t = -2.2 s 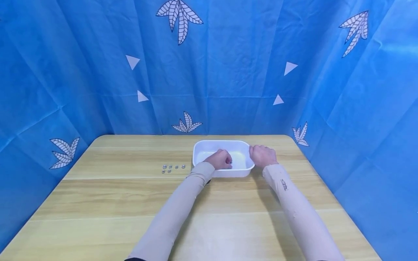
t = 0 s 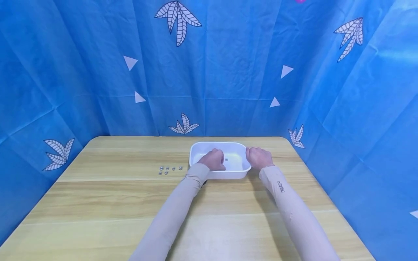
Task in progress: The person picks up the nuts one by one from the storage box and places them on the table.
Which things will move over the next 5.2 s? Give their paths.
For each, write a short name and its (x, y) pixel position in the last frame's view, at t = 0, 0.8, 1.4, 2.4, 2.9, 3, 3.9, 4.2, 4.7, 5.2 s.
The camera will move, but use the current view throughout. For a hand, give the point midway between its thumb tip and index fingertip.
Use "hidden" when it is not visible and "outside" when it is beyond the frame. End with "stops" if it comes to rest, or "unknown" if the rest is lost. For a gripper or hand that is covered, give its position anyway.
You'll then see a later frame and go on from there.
small metal nut: hidden (213, 159) (207, 155) (189, 156) (183, 162) (182, 163) (172, 173) stops
left hand: (220, 167) (212, 161) (204, 159) (187, 158) (176, 160) (173, 163) (169, 174) (169, 175) (169, 171) (184, 153)

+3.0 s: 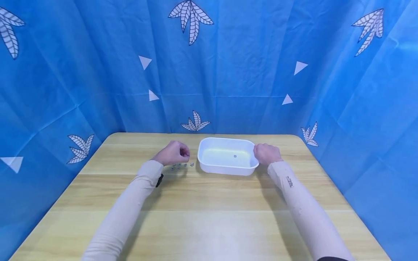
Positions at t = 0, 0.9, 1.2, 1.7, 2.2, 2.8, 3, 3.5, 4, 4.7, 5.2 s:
small metal nut: (194, 159) (184, 168) stops
left hand: (185, 159) (181, 169) (182, 170) (182, 167) (195, 149) (217, 159) (219, 161) (228, 156) (232, 156) (234, 159) (233, 163)

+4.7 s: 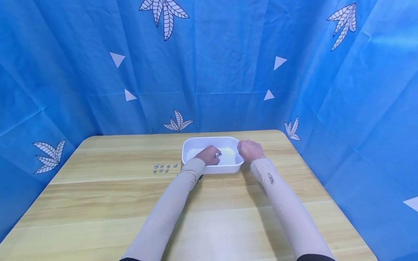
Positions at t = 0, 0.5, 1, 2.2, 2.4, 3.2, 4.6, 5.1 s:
left hand: (217, 158) (217, 162) (215, 165) (213, 164) (213, 162) (205, 160) (174, 154) (166, 165)

